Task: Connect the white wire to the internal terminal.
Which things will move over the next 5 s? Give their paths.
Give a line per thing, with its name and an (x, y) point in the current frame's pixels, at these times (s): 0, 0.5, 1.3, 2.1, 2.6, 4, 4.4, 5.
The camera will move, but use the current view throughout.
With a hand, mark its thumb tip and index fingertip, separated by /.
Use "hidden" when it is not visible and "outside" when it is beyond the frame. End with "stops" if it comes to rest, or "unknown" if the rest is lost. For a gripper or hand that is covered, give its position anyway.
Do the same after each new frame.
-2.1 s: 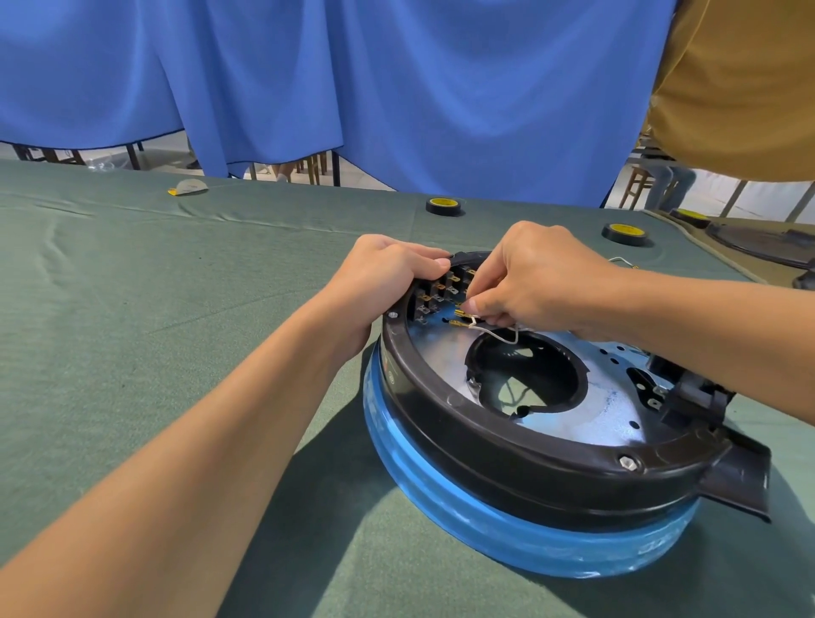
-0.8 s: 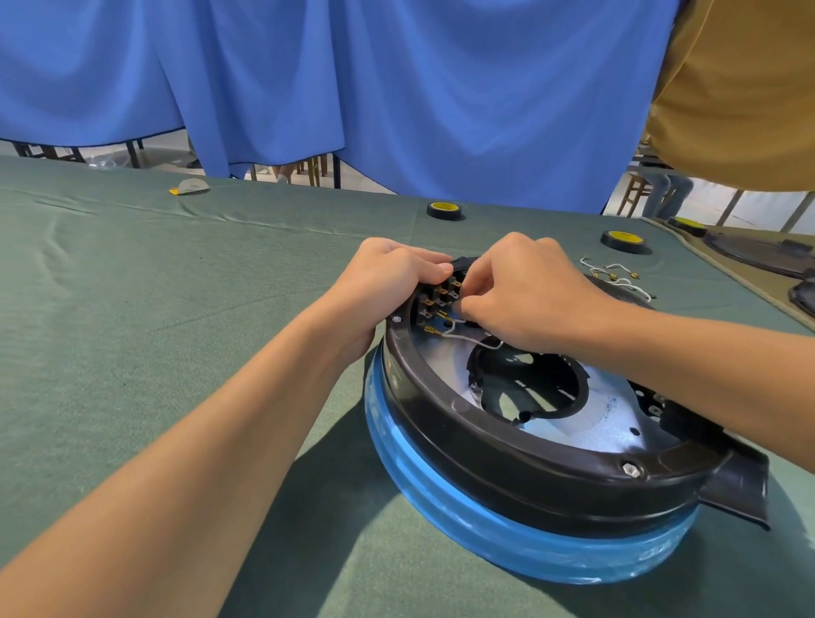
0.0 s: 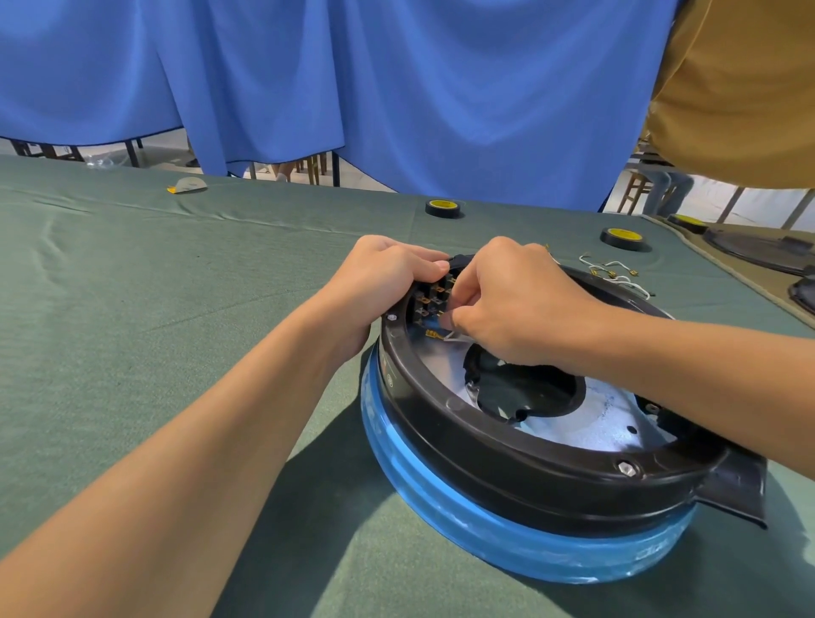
white wire with ring terminals: (456, 339) (494, 344) (490, 348) (481, 345) (468, 340) hidden hidden hidden
right hand: (443, 317)/(442, 318) (437, 324)/(448, 327) (461, 313)/(448, 327) (453, 307)/(450, 321) (478, 312)/(479, 332) (431, 326)/(430, 343) (428, 325)/(448, 348) (439, 321)/(444, 335)

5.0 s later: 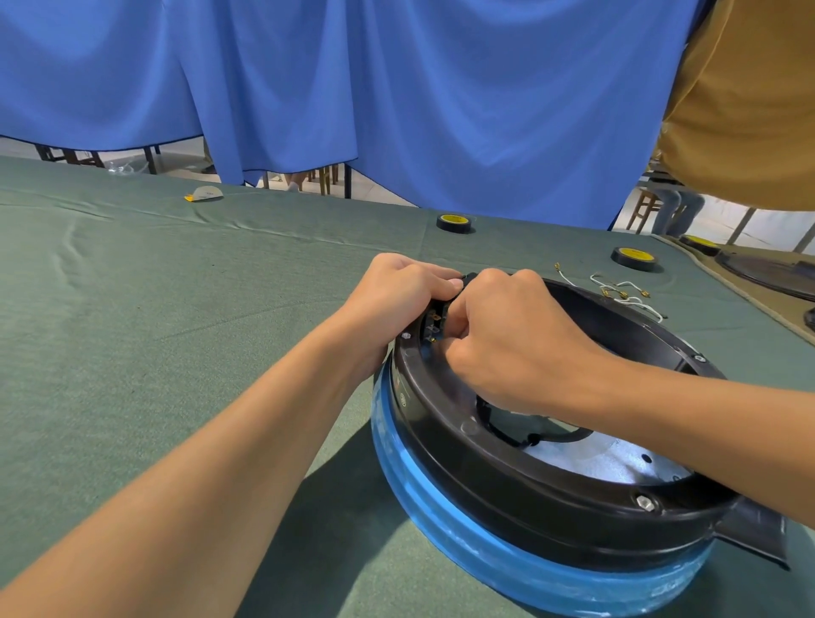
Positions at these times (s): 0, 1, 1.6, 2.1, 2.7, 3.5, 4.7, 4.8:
white wire with ring terminals: hidden (494, 373) (497, 374) (502, 372) (502, 376) (510, 360) (495, 376) (494, 375)
left hand: (449, 304)/(472, 294) (453, 294)/(463, 281) (453, 294)/(462, 281) (455, 292)/(460, 281) (454, 293)/(464, 284) (454, 293)/(462, 283) (454, 300)/(474, 288) (449, 303)/(477, 290)
right hand: (452, 340)/(456, 354) (455, 329)/(455, 343) (465, 332)/(461, 341) (473, 317)/(474, 326) (471, 316)/(468, 331) (481, 307)/(481, 317) (466, 323)/(463, 335) (462, 324)/(466, 338)

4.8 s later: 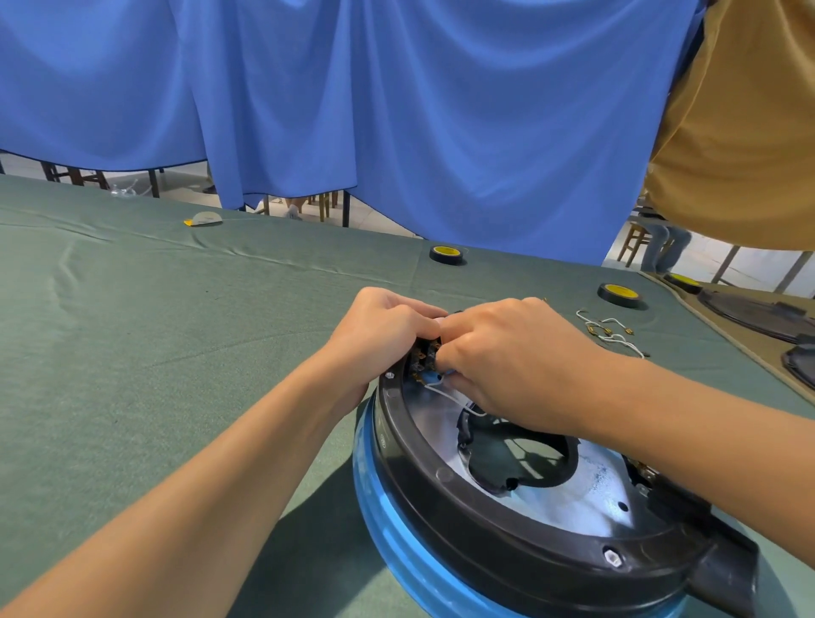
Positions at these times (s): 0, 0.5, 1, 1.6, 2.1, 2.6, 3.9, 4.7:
round black and blue cooker body: (527, 489) (529, 489) (529, 489) (524, 477) (498, 474) (490, 467) (526, 455) (526, 455)
white wire with ring terminals: (478, 413) (478, 411) (486, 404) (496, 396) stops
white wire with brass spade connectors: (620, 340) (620, 340) (620, 340) (628, 341) (633, 341) (620, 341) (523, 330) (538, 304)
left hand: (436, 340)/(463, 327) (433, 343)/(465, 331) (438, 339)/(464, 335) (440, 328)/(452, 314) (433, 334)/(460, 321) (472, 313)/(489, 316) (509, 293)/(525, 280) (487, 218)/(500, 235)
right hand: (447, 361)/(451, 375) (437, 361)/(441, 372) (449, 380)/(451, 392) (587, 313)/(590, 334) (620, 318)/(616, 329) (619, 343)/(615, 336) (551, 314)/(540, 273) (555, 347)/(557, 350)

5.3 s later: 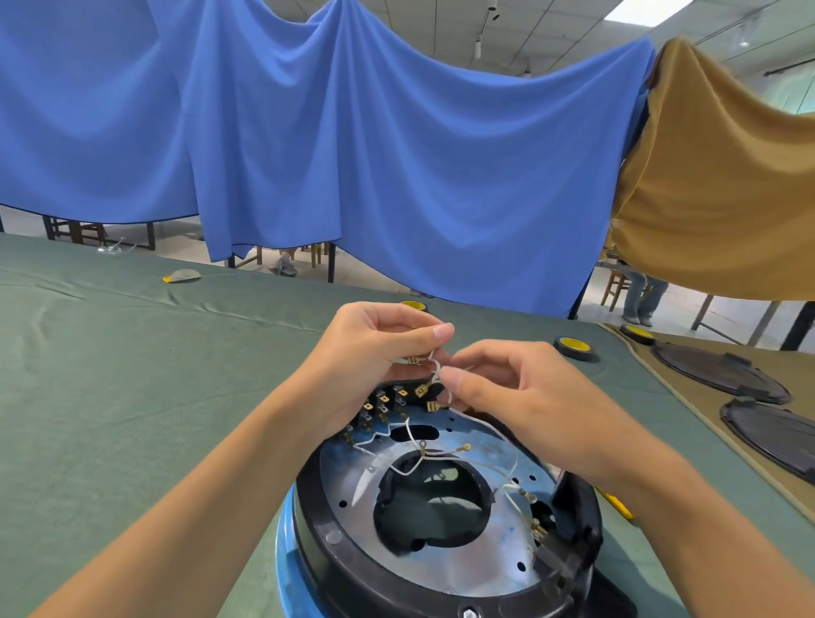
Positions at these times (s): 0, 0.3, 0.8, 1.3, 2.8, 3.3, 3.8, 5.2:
round black and blue cooker body: (439, 516) (439, 516) (439, 538) (438, 544) stops
white wire with brass spade connectors: (461, 413) (472, 411) (486, 446) (462, 452) (425, 475) (423, 475) (401, 471) (412, 477)
left hand: (452, 332)/(454, 339) (448, 330)/(446, 341) (392, 381)/(400, 375) (386, 383)/(397, 375) (380, 387)/(391, 390) (379, 386)/(389, 391) (379, 386)/(390, 394) (380, 388)/(390, 400)
right hand: (436, 376)/(430, 377) (420, 373)/(419, 353) (433, 429)/(425, 420) (426, 418)/(418, 416) (415, 416)/(407, 413) (416, 414)/(404, 415) (418, 397)/(419, 405) (400, 421)/(392, 408)

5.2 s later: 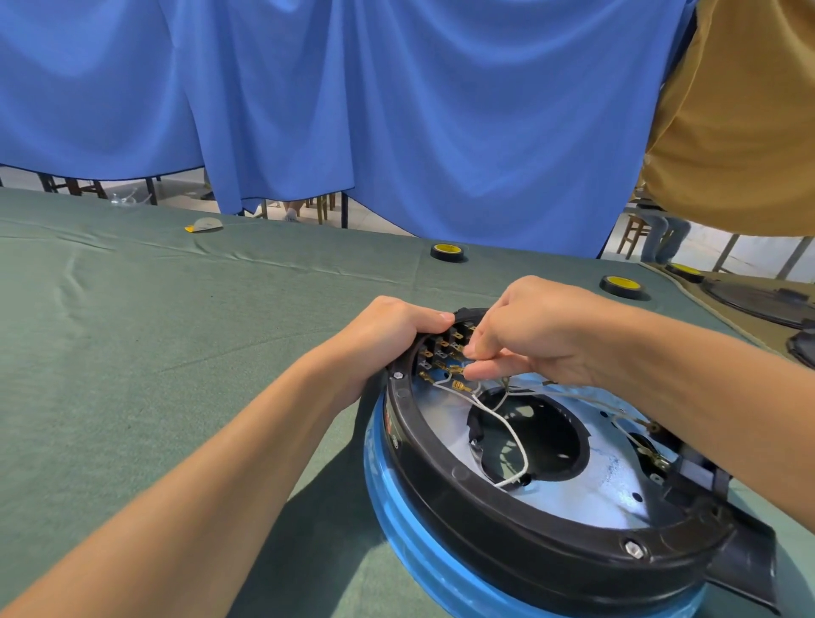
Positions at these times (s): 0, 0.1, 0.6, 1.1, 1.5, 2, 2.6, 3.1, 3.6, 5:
white wire with ring terminals: (508, 390) (508, 390) (508, 390) (508, 390) (508, 390) (508, 390) (508, 390) (508, 390) (508, 390) (508, 410)
white wire with brass spade connectors: (490, 412) (490, 411) (480, 412) (479, 413) (480, 412) (480, 412) (481, 415) (480, 416) (481, 415) (456, 402)
right hand: (474, 355)/(461, 344) (475, 356)/(462, 339) (472, 357)/(461, 341) (472, 360)/(461, 346) (473, 360)/(462, 347) (474, 360)/(461, 355) (476, 361)/(460, 347) (477, 360)/(458, 351) (478, 344)/(474, 335) (509, 360)/(508, 369)

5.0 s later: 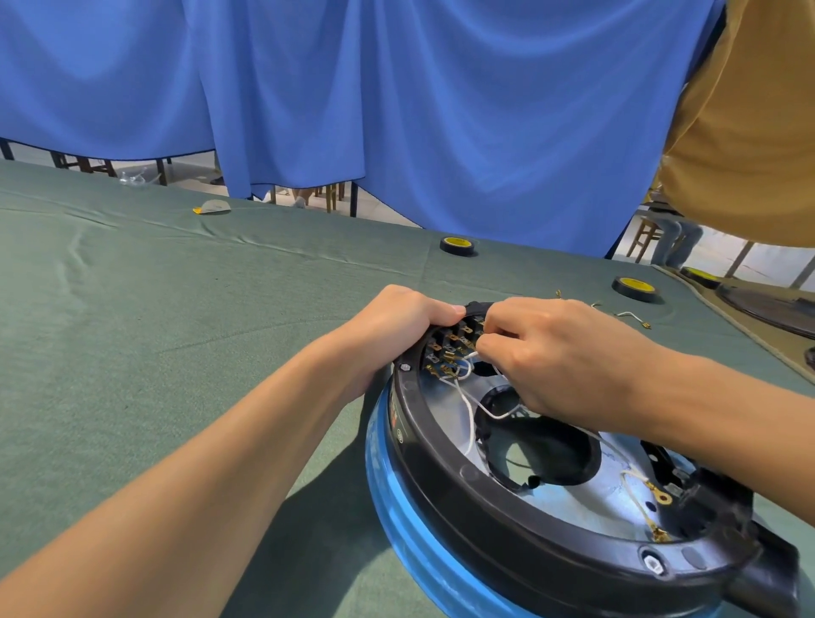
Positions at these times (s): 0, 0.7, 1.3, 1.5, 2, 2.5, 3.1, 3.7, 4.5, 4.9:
white wire with ring terminals: (517, 409) (522, 400) (521, 399) (498, 413) stops
white wire with brass spade connectors: (465, 400) (465, 400) (465, 400) (469, 399) (464, 397) (462, 401) (481, 404) (470, 403) stops
right hand: (518, 358)/(518, 367) (530, 343)/(529, 354) (509, 334)/(487, 345) (511, 356)/(510, 365) (496, 352)/(481, 358) (447, 342)/(456, 352) (444, 353)/(470, 364) (448, 352)/(471, 367) (451, 348)/(471, 361) (450, 345)/(473, 359)

